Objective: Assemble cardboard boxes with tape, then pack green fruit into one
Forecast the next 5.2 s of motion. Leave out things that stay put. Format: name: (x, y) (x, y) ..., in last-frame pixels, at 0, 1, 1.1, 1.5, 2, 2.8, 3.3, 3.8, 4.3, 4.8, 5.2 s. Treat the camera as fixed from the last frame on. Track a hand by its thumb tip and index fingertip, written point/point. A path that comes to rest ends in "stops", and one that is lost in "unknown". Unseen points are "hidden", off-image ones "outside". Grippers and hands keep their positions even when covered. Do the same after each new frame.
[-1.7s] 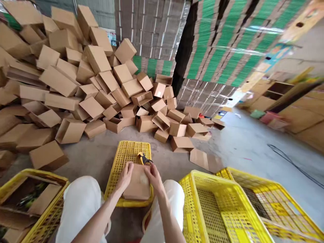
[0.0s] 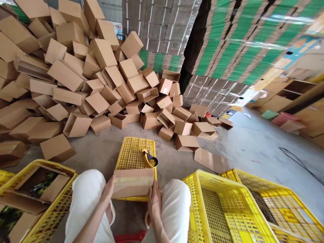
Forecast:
left hand: (116, 177)/(117, 172) (130, 187)/(134, 177) (126, 185)/(129, 176) (123, 184)/(127, 175) (127, 189)/(130, 179) (125, 193)/(130, 183) (126, 186)/(129, 176) (120, 179)/(116, 169) (122, 182)/(121, 174) unknown
right hand: (150, 188)/(154, 181) (141, 184)/(139, 175) (144, 183)/(143, 173) (145, 184)/(142, 174) (143, 191)/(143, 181) (138, 191)/(137, 181) (139, 183)/(140, 174) (149, 176)/(150, 174) (147, 177)/(149, 167) (133, 189)/(132, 177) (143, 182)/(142, 178)

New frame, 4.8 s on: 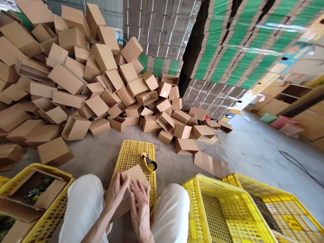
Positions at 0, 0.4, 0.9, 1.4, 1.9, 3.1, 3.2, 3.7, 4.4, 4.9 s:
taped cardboard box: (129, 190) (129, 195) (137, 182) (136, 184) (138, 188) (136, 188) (137, 188) (137, 187) (132, 187) (131, 190)
right hand: (131, 195)/(130, 183) (141, 188)/(141, 183) (141, 179)/(147, 165) (144, 169)/(143, 162) (147, 178)/(146, 171) (142, 178)/(143, 168) (147, 188)/(153, 171) (146, 179)/(150, 168) (140, 187)/(143, 174) (132, 190)/(135, 179)

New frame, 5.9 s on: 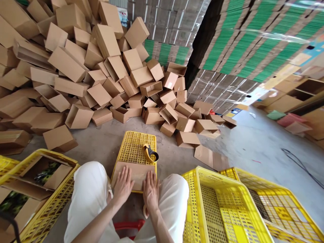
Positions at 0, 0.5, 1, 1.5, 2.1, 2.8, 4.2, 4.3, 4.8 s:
left hand: (132, 180)/(131, 169) (133, 184)/(138, 175) (120, 173)/(120, 164) (130, 188)/(137, 178) (128, 178)/(132, 169) (127, 181)/(131, 171) (129, 178)/(127, 168) (128, 177)/(127, 167) (122, 172)/(113, 165)
right hand: (145, 181)/(148, 172) (141, 185)/(138, 174) (147, 180)/(151, 171) (138, 191)/(136, 179) (134, 178)/(133, 168) (133, 182)/(130, 171) (141, 185)/(144, 177) (140, 180)/(141, 171) (149, 177)/(152, 172)

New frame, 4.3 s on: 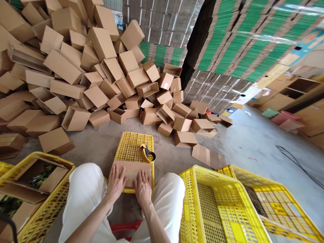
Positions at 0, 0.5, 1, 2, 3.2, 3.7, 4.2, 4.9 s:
taped cardboard box: (132, 175) (132, 176) (140, 171) (134, 168) (134, 171) stops
left hand: (126, 177)/(124, 168) (119, 172)/(110, 166) unknown
right hand: (137, 180)/(138, 171) (146, 176)/(149, 172) (130, 181)/(134, 165) (139, 159)/(141, 152) (142, 158)/(142, 161) (134, 156)/(137, 154) (129, 186)/(132, 172) (139, 171)/(144, 160)

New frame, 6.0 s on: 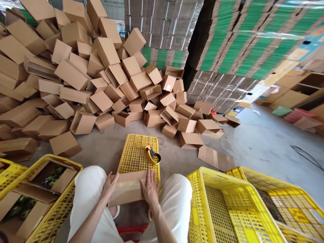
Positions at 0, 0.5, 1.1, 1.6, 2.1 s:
taped cardboard box: (130, 188) (137, 184) stops
left hand: (116, 172)/(114, 170) (127, 173)/(123, 165) (136, 191)/(141, 180) (132, 185)/(130, 174) (131, 185)/(132, 174)
right hand: (141, 179)/(147, 170) (154, 183)/(154, 177) (142, 188)/(142, 179) (146, 186)/(149, 176) (151, 194)/(149, 195)

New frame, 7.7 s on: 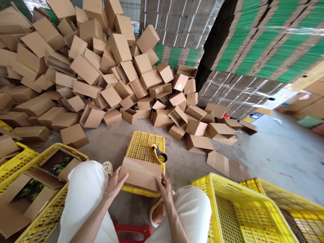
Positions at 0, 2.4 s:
taped cardboard box: (141, 175) (153, 172)

